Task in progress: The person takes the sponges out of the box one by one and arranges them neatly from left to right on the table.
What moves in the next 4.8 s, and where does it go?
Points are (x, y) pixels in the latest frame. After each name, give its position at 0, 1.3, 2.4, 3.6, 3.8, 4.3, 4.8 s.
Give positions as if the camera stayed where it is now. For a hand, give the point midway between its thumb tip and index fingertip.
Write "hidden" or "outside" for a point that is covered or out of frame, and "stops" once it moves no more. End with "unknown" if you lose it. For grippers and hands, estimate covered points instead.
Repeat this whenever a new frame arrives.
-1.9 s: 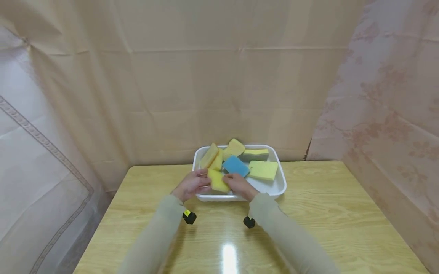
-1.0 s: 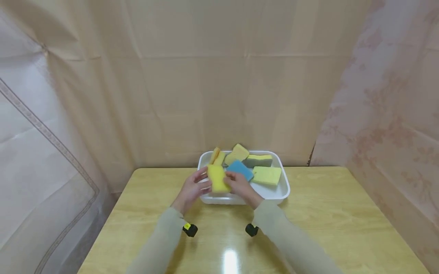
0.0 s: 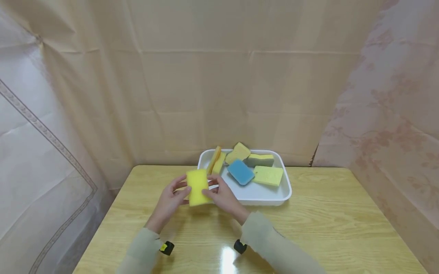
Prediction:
bright yellow sponge: (198, 187) (178, 215) (172, 223) (174, 223) (177, 229) stops
left hand: (190, 181) (171, 206) (165, 215) (171, 211) (179, 204) (201, 193) (220, 184)
right hand: (206, 184) (188, 211) (181, 222) (184, 218) (191, 211) (208, 200) (226, 185)

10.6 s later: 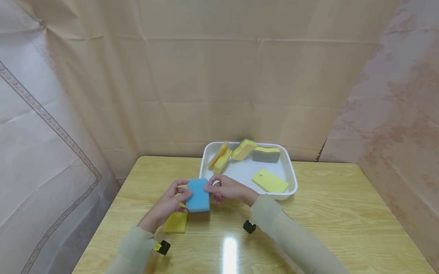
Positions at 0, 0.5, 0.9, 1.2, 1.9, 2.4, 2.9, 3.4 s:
blue sponge: (198, 196) (198, 207) (199, 213) (200, 217) stops
left hand: (191, 186) (192, 197) (194, 202) (196, 206) (195, 207) stops
right hand: (207, 188) (207, 197) (209, 203) (212, 207) (213, 209) (213, 210) stops

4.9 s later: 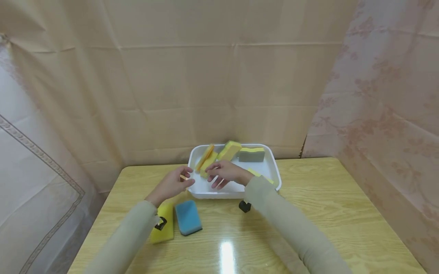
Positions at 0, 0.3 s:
right hand: (208, 173) (214, 165)

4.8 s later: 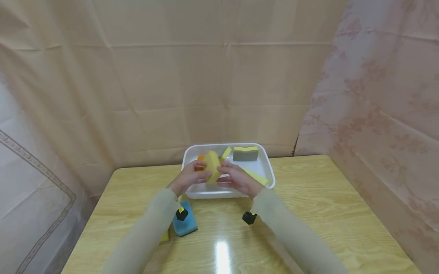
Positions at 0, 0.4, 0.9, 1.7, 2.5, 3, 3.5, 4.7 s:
dull yellow sponge: (213, 167) (214, 169) (215, 182) (211, 204) (206, 214) (205, 218) stops
left hand: (210, 169) (211, 172) (208, 177) (205, 194) (200, 206) (199, 215) (199, 214) (198, 211)
right hand: (217, 169) (222, 166) (223, 181) (222, 203) (221, 212) (221, 215) (221, 215) (218, 213)

